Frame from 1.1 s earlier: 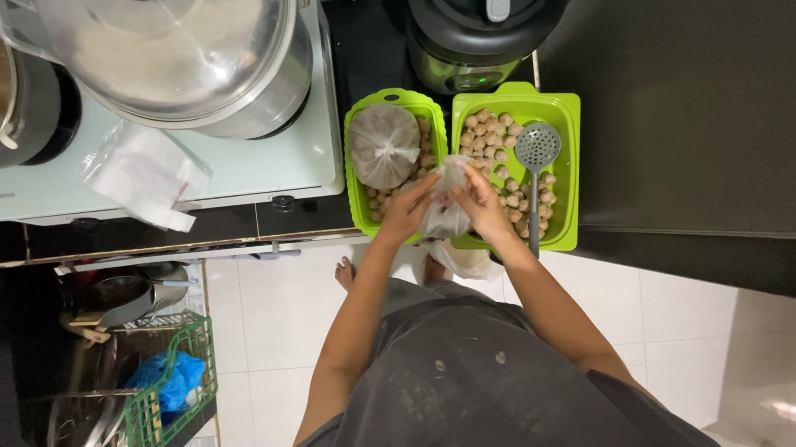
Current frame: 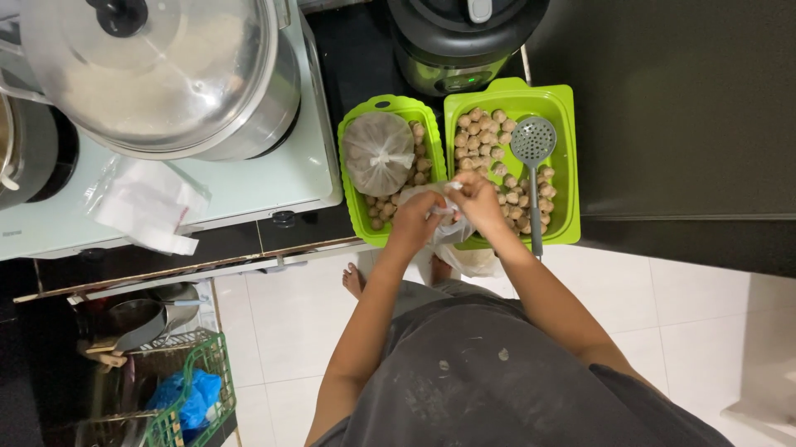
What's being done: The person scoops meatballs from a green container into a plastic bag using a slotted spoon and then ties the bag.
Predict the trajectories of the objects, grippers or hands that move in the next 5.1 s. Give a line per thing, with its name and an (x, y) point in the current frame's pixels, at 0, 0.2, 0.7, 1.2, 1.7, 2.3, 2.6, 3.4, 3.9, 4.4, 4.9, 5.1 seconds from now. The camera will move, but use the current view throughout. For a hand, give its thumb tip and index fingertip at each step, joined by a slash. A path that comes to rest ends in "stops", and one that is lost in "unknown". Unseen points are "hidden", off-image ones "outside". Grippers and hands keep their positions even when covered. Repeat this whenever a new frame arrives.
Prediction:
clear plastic bag of meatballs: (444, 214) (443, 216) (443, 217) (436, 209) (435, 211) (431, 211) (431, 208) (429, 207) (431, 209) stops
left hand: (438, 212)/(444, 207) (434, 209)/(441, 202) (439, 196)/(442, 190) (393, 204)/(396, 206) (431, 238)/(424, 185) (422, 208)/(428, 207) (427, 225)/(411, 199) (443, 224)/(425, 203) (430, 208)/(432, 205) (434, 207)/(430, 202) (427, 198)/(421, 201) (429, 211)/(424, 205)
right hand: (450, 190)/(452, 180) (442, 193)/(444, 203) (450, 193)/(444, 204) (479, 198)/(479, 204) (438, 245)/(440, 175) (437, 210)/(440, 206) (443, 227)/(453, 202) (443, 203)/(437, 201) (449, 204)/(444, 197) (437, 214)/(433, 198) (429, 192)/(422, 192) (420, 190)/(418, 191)

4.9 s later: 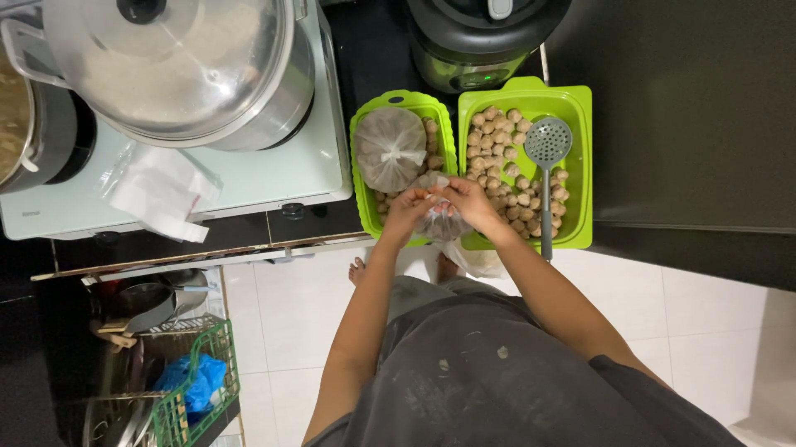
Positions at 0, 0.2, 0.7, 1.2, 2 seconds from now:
right hand: (441, 188)/(434, 188) (432, 186)/(430, 188) (433, 210)/(428, 194) (427, 211)/(428, 200) (443, 206)/(442, 213)

